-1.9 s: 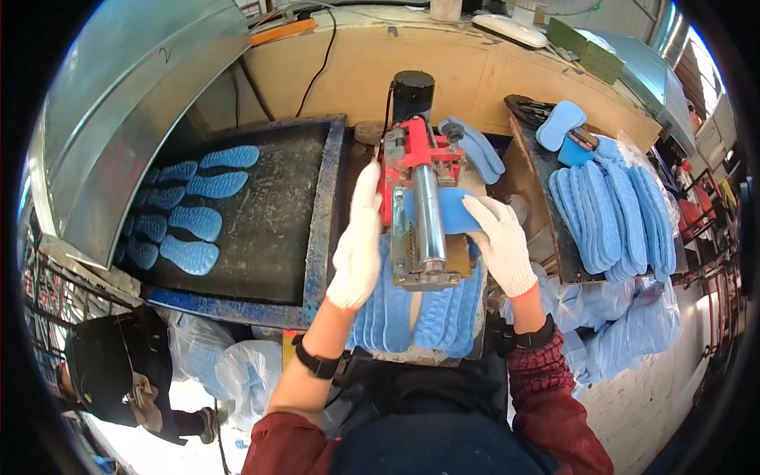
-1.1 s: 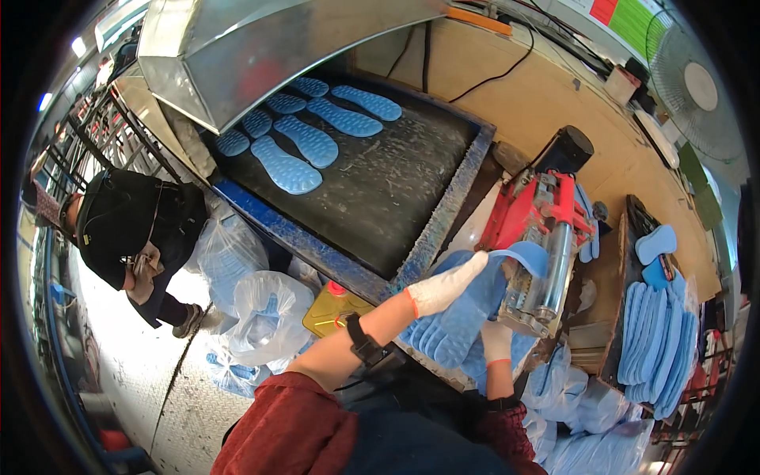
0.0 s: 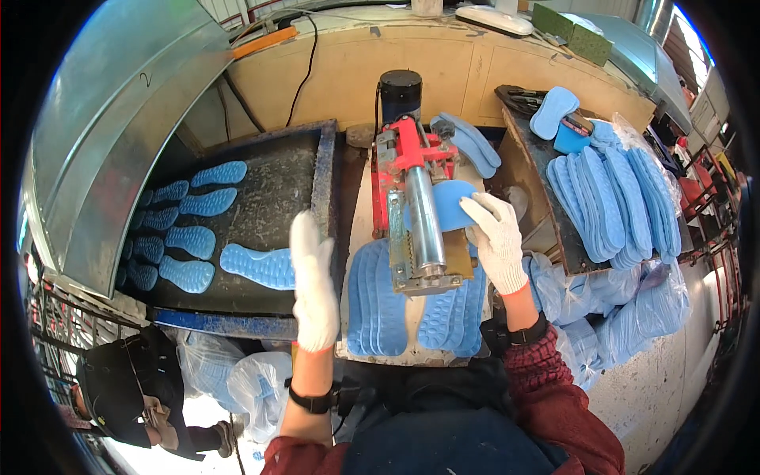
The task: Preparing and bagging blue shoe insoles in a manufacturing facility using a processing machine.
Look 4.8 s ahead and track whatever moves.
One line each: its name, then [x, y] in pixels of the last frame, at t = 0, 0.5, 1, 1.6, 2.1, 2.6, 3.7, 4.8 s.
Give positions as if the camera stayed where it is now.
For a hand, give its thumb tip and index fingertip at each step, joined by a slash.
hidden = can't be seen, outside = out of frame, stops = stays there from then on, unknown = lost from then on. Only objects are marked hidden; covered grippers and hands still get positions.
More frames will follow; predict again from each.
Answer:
blue shoe insole: [446, 205] [428, 219] [379, 291] [274, 218] [254, 226] stops
blue shoe insole: hidden hidden hidden hidden [461, 220] [433, 224] [287, 186] [268, 188]
left hand: [303, 249]/[299, 215] [359, 210]/[364, 184] [331, 268]/[371, 265] [235, 211]/[253, 213] [280, 250]/[289, 231] [360, 200]/[357, 171] [251, 178]/[271, 167] [387, 206]/[374, 179]
right hand: [478, 223]/[468, 204] [454, 280]/[466, 271] [441, 295]/[450, 281] [447, 292]/[452, 280] [498, 236]/[486, 217] [513, 244]/[501, 242] [465, 276]/[460, 264] [490, 261]/[488, 250]

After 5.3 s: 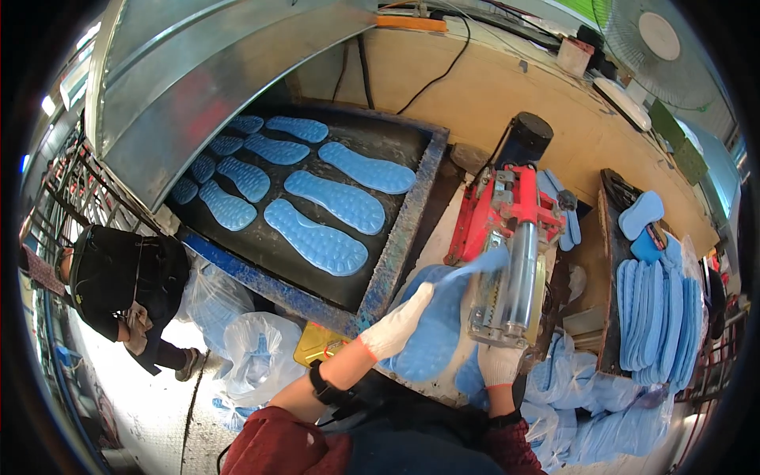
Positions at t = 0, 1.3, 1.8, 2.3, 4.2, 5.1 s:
blue shoe insole: [449, 291] [378, 139] stops
blue shoe insole: hidden [434, 324] [434, 324] [463, 372] [504, 352] hidden
blue shoe insole: hidden hidden hidden hidden [466, 262] [450, 349]
left hand: [427, 284]/[450, 287] [424, 253]/[416, 234] [399, 289]/[394, 253] [444, 339]/[435, 318] [463, 273]/[468, 265] [446, 311]/[461, 300]
right hand: [487, 335]/[494, 325] [487, 335]/[493, 327] [480, 334]/[498, 318] [469, 345]/[471, 328] [477, 338]/[480, 344] [492, 341]/[480, 333]

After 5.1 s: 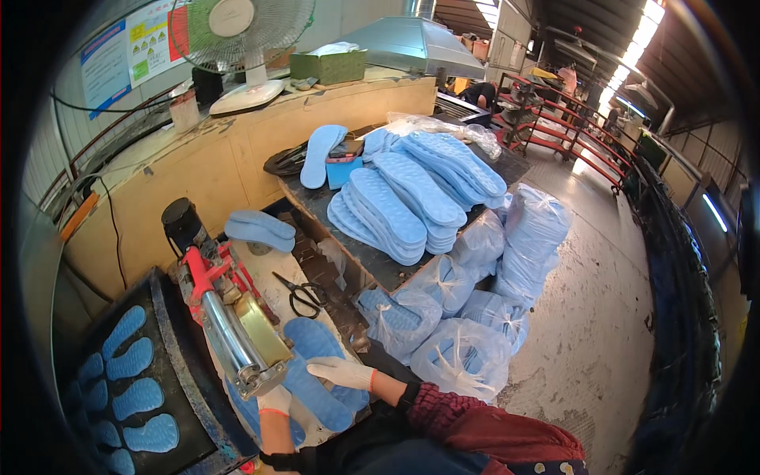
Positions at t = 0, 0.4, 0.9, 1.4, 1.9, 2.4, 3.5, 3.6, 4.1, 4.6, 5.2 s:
blue shoe insole: [316, 392] [314, 369] [318, 377] stops
left hand: [276, 378]/[276, 361] [269, 383]/[264, 378] [206, 402]/[198, 393] stops
right hand: [308, 366]/[304, 366] [322, 351]/[328, 352] outside [320, 325]/[310, 328] [347, 238]/[341, 247] [348, 238]/[342, 246] [338, 242]/[334, 248] [338, 242]/[334, 248] [339, 243]/[335, 248] [339, 244]/[335, 248] [344, 241]/[339, 241]

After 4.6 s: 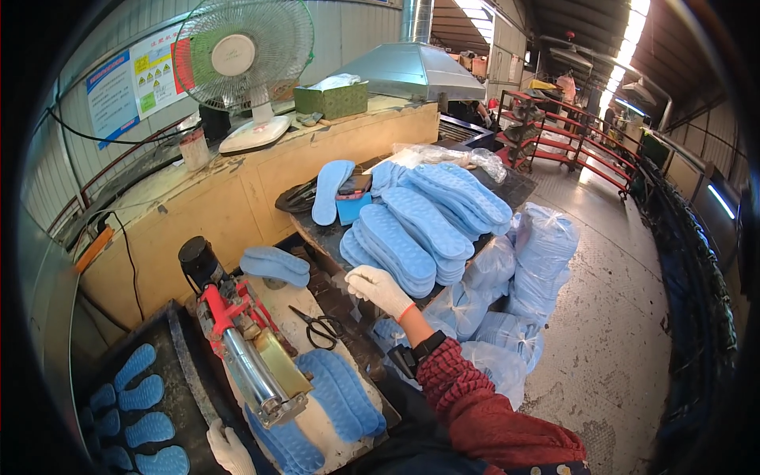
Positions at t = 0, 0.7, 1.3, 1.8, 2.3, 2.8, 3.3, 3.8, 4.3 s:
right hand: [352, 280]/[349, 283] [357, 277]/[353, 277] [361, 273]/[356, 274] [362, 272]/[357, 270] [363, 271]/[358, 269] [363, 271]/[356, 265] outside outside outside

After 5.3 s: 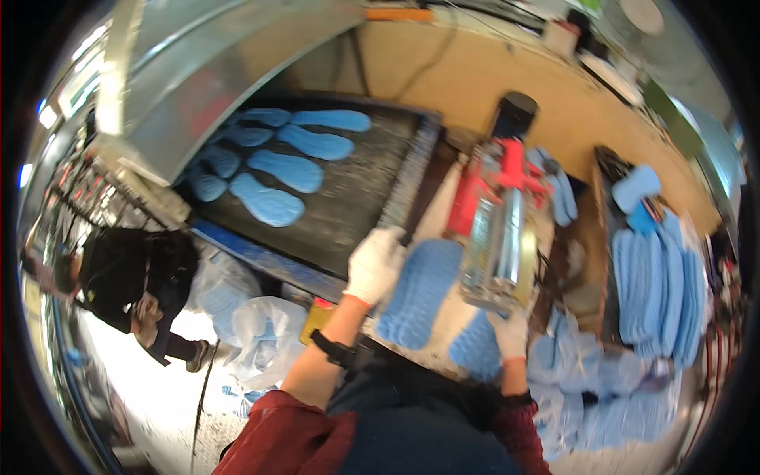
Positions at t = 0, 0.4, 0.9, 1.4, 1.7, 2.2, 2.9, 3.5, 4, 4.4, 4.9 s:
blue shoe insole: [477, 338] [547, 298] [528, 243] [475, 245] [437, 288] [352, 222] [326, 220] stops
blue shoe insole: hidden hidden hidden hidden hidden hidden [520, 240] [452, 258] [384, 210] [364, 185] [348, 184]
left hand: [397, 246]/[397, 232] [392, 243]/[394, 228] [491, 228]/[495, 175] [451, 245]/[452, 219] [408, 272]/[429, 274] [337, 214]/[344, 212] [475, 212]/[468, 167] [432, 250]/[449, 237] [351, 186]/[382, 181] [339, 167]/[354, 172] [402, 210]/[408, 182]
right hand: [488, 311]/[505, 293] [557, 305]/[564, 281] [554, 287]/[575, 259] [482, 304]/[484, 293] [451, 296]/[459, 275] [508, 300]/[507, 286] [562, 290]/[565, 274] [499, 320]/[518, 303] [501, 319]/[513, 309] [511, 316]/[515, 305] [550, 275]/[550, 246]

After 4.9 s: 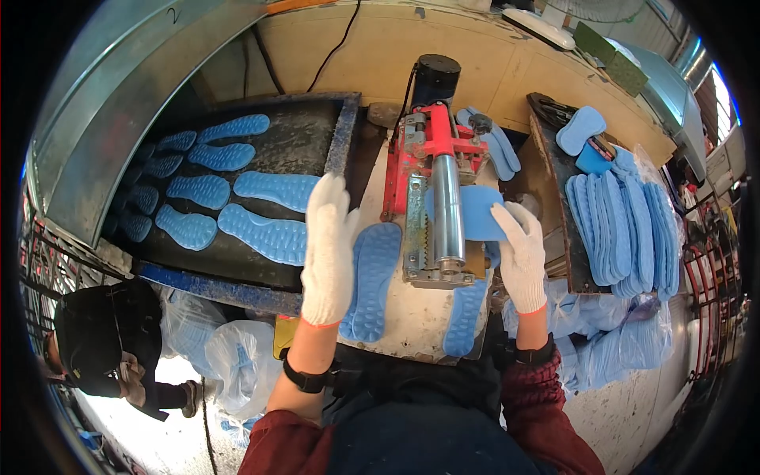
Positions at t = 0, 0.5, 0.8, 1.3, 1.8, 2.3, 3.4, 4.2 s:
blue shoe insole: [473, 214] [439, 214] [391, 235] [318, 201] [306, 146] [290, 152] stops
blue shoe insole: [375, 281] [375, 281] [375, 281] [378, 285] [469, 264] [471, 199] [321, 257] [303, 121]
left hand: [324, 209]/[327, 176] [392, 213]/[385, 184] [362, 243]/[379, 235] [281, 178]/[309, 169] [276, 129]/[299, 131] [347, 148]/[340, 125] [318, 213]/[352, 210] [298, 94]/[289, 107]
right hand: [505, 237]/[498, 209] [492, 268]/[482, 268] [408, 278]/[410, 258] [417, 275]/[422, 258] [492, 282]/[489, 263] [502, 229]/[495, 206] [460, 289]/[462, 283] [464, 298]/[466, 290]

